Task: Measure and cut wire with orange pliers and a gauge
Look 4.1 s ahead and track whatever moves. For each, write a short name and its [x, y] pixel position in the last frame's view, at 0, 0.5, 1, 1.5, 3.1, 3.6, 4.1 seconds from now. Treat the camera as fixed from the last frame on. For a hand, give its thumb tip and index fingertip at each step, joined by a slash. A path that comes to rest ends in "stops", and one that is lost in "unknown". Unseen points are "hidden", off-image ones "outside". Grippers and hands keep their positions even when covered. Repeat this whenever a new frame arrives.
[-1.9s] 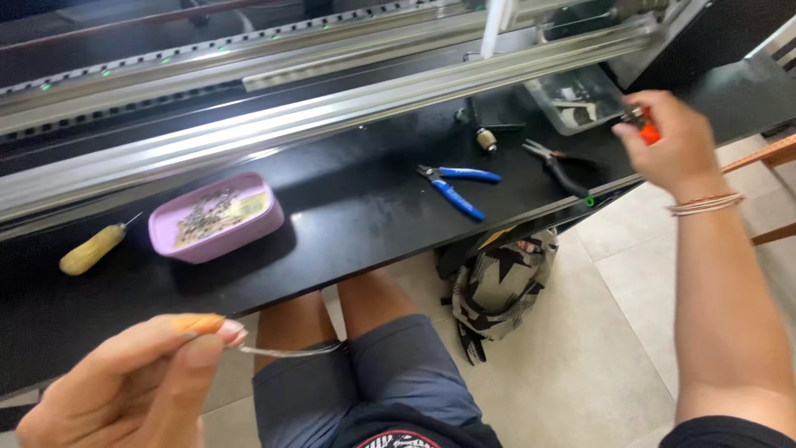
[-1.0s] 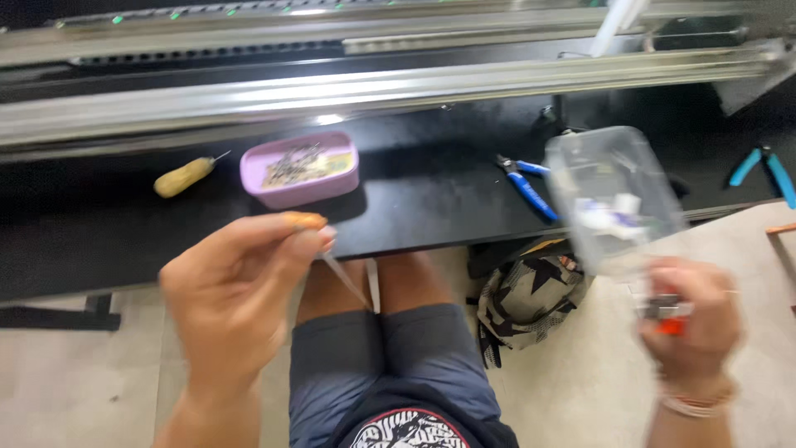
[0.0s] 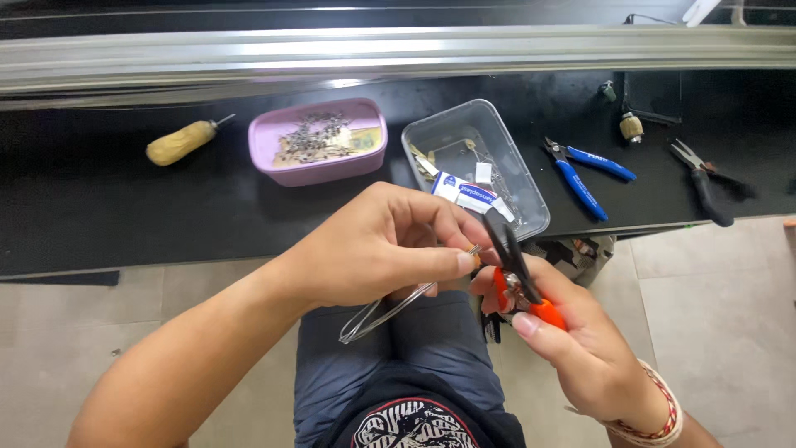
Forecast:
orange-handled cutting pliers: [517, 284] [509, 289] [511, 290] [515, 281] [794, 193] [448, 363] [448, 363]
clear plastic container: [475, 172] [475, 172] [475, 172] [475, 172] [738, 83] stops
bundle of long thin wires: [379, 317] [389, 292] [386, 290] [384, 276] [378, 309] [390, 309] [398, 311]
left hand: [474, 264]/[458, 267] [479, 243]/[467, 251] [476, 243]/[470, 252] [475, 229]/[464, 237] [299, 244]/[313, 257] [315, 257]/[307, 254] [358, 272]/[350, 268]
right hand: [519, 316]/[487, 260] [511, 302]/[480, 256] [513, 298]/[485, 257] [508, 283]/[484, 249] outside [492, 343]/[483, 318] [637, 225]/[619, 220]

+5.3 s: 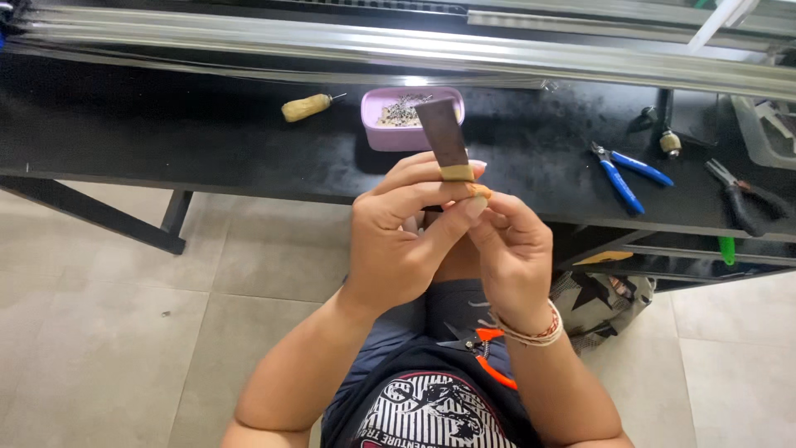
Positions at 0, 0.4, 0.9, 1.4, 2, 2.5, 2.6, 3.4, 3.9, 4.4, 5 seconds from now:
orange-handled cutting pliers: [480, 345] [480, 345] [480, 345] [480, 345] [480, 345] [480, 345] [480, 345] [480, 345] [477, 341] [531, 329] [435, 352]
bundle of long thin wires: [479, 212] [479, 205] [491, 240] [394, 279] [364, 298] [386, 269] [384, 265] [419, 256] [391, 263] [381, 273] [415, 281]
flat metal ruler gauge: [448, 149] [446, 174] [397, 206] [357, 293] [335, 317] [349, 308] [345, 308] [381, 306] [355, 317] [339, 330] [378, 327]
left hand: [477, 199]/[483, 192] [475, 193]/[480, 184] [406, 249]/[378, 190] [346, 295]/[369, 307] [334, 279]/[374, 309] [339, 319]/[355, 331] [337, 320]/[357, 326] [383, 305]/[391, 286] [360, 310]/[374, 305] [347, 321]/[357, 330] [381, 326]/[383, 339]
right hand: [477, 214]/[478, 192] [473, 223]/[465, 203] [532, 192]/[521, 193] [410, 274]/[440, 296] [371, 288]/[385, 312] [386, 265]/[379, 234] [409, 251]/[408, 232] [396, 282]/[395, 295] [453, 346]/[463, 304] [524, 331]/[510, 316] [431, 360]/[412, 333]

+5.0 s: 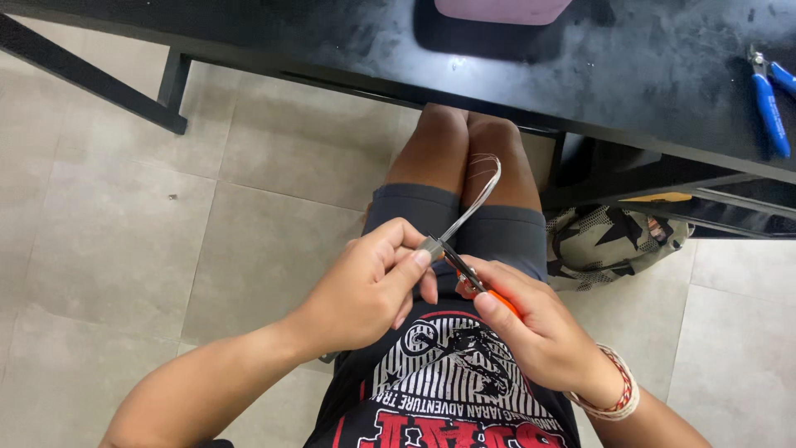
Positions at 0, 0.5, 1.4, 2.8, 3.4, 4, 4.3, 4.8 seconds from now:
orange-handled cutting pliers: [479, 285] [477, 286] [489, 282] [509, 289] stops
bundle of long thin wires: [476, 204] [479, 208] [482, 208] [450, 212] [569, 130] [614, 119] [624, 124] [604, 176]
flat metal ruler gauge: [423, 254] [425, 257] [433, 256] [404, 51] [481, 106] [527, 139] [533, 138] [565, 90]
left hand: [427, 254]/[427, 268] [430, 257]/[428, 271] [437, 257]/[432, 270] [494, 65]/[527, 42] [547, 162]/[544, 139] [599, 144]/[600, 138] [607, 144]/[617, 130] [663, 134]/[708, 72]
right hand: [481, 299]/[457, 262] [479, 305]/[458, 265] [485, 300]/[477, 263] [456, 189]/[449, 186] [520, 171]/[505, 184] [569, 171]/[549, 159] [578, 166]/[554, 157] [606, 161]/[592, 137]

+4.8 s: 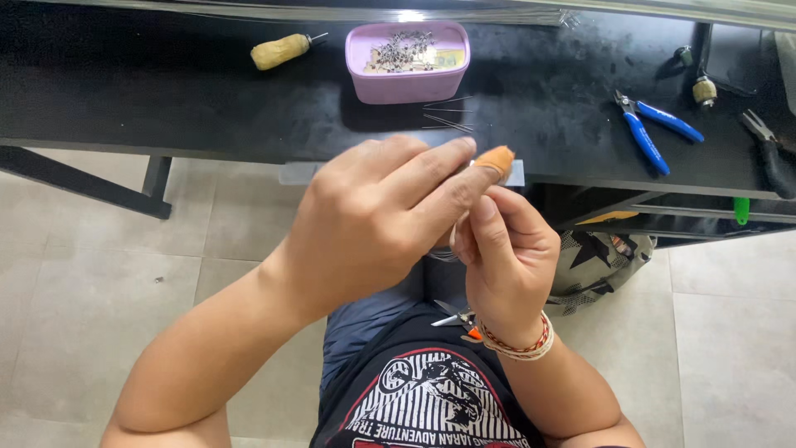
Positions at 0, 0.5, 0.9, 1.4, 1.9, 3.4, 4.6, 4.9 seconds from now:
orange-handled cutting pliers: [469, 324] [469, 324] [469, 324] [469, 324] [469, 324] [469, 324] [467, 316] [495, 306]
bundle of long thin wires: [463, 224] [455, 252] [494, 186] [458, 207] [428, 225] [381, 236] stops
flat metal ruler gauge: [400, 173] [410, 173] [438, 159] [469, 169] [386, 236] [344, 276] [348, 273] [349, 271]
left hand: [469, 195]/[494, 148] [477, 188]/[508, 143] [482, 178]/[516, 139] [494, 179]/[497, 175] [379, 252]/[386, 233] [332, 288]/[336, 320] [349, 268]/[360, 264] [354, 267]/[357, 275]
right hand: [484, 208]/[472, 190] [487, 203]/[468, 188] [496, 201]/[478, 184] [491, 204]/[474, 189] [473, 190]/[457, 192] [394, 249]/[396, 235] [459, 326]/[474, 280] [490, 320]/[498, 283]

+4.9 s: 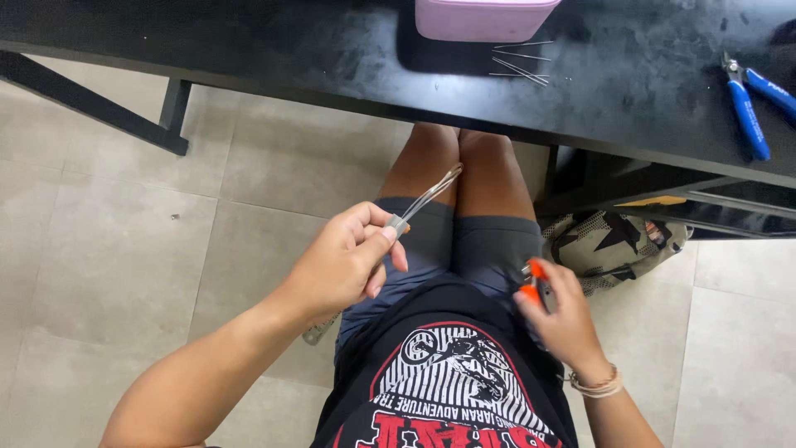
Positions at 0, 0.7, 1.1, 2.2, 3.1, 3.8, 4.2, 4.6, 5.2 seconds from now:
orange-handled cutting pliers: [535, 285] [446, 265] [458, 274] [496, 290] stops
bundle of long thin wires: [429, 195] [446, 212] [447, 216] [465, 209] [454, 200] [617, 127] hidden hidden hidden
flat metal ruler gauge: [389, 233] [408, 245] [410, 248] hidden [365, 53] [468, 131] [521, 170] [524, 167] [564, 108]
left hand: [395, 228]/[397, 238] [411, 243]/[409, 256] [412, 246]/[413, 256] [465, 79]/[509, 77] [507, 51]/[551, 43] [528, 181]/[524, 167] [591, 174]/[585, 181] [607, 180]/[605, 172] [674, 150]/[706, 86]
right hand: [521, 298]/[535, 261] [456, 280]/[436, 251] [458, 287]/[446, 257] [495, 307]/[487, 276] [450, 191]/[442, 184] [498, 208]/[487, 220] [558, 215]/[539, 192] [571, 207]/[555, 187] [599, 179]/[582, 158]

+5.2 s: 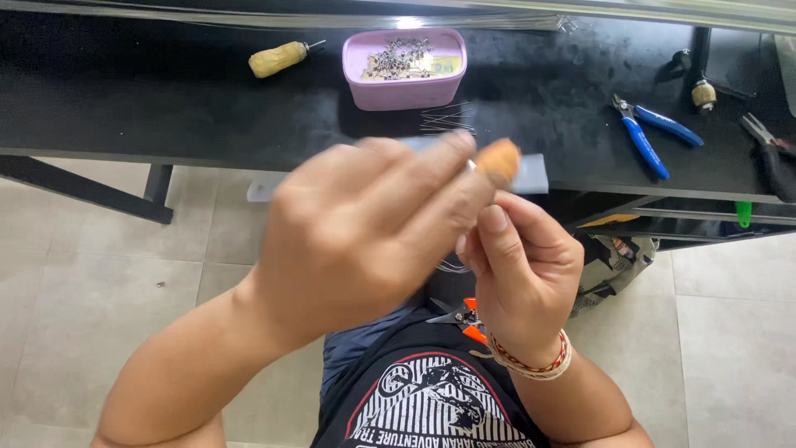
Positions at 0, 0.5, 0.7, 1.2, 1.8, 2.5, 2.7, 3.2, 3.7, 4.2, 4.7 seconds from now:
bundle of long thin wires: [454, 266] [456, 264] [467, 262] [479, 249] [359, 264] [282, 274] [242, 307] [254, 302] [313, 248] [340, 228] [351, 228]
flat metal ruler gauge: [404, 178] [410, 175] [417, 180] [416, 174] [468, 189] [337, 290] [323, 308] [339, 297] [349, 281] [353, 280] [362, 272]
left hand: [473, 201]/[498, 153] [481, 204]/[512, 146] [500, 197]/[516, 151] [505, 181]/[514, 152] [483, 186]/[496, 176] [335, 258]/[367, 272] [324, 263]/[360, 290] [339, 283]/[348, 319] [334, 296]/[342, 314] [337, 293]/[357, 291] [361, 274]/[365, 252]
right hand: [492, 216]/[478, 199] [498, 211]/[487, 195] [497, 212]/[485, 200] [502, 210]/[488, 209] [489, 210]/[483, 194] [390, 261]/[387, 269] [380, 280]/[386, 297] [371, 285]/[372, 293] [377, 243]/[372, 220] [373, 250]/[369, 266] [377, 261]/[369, 266]

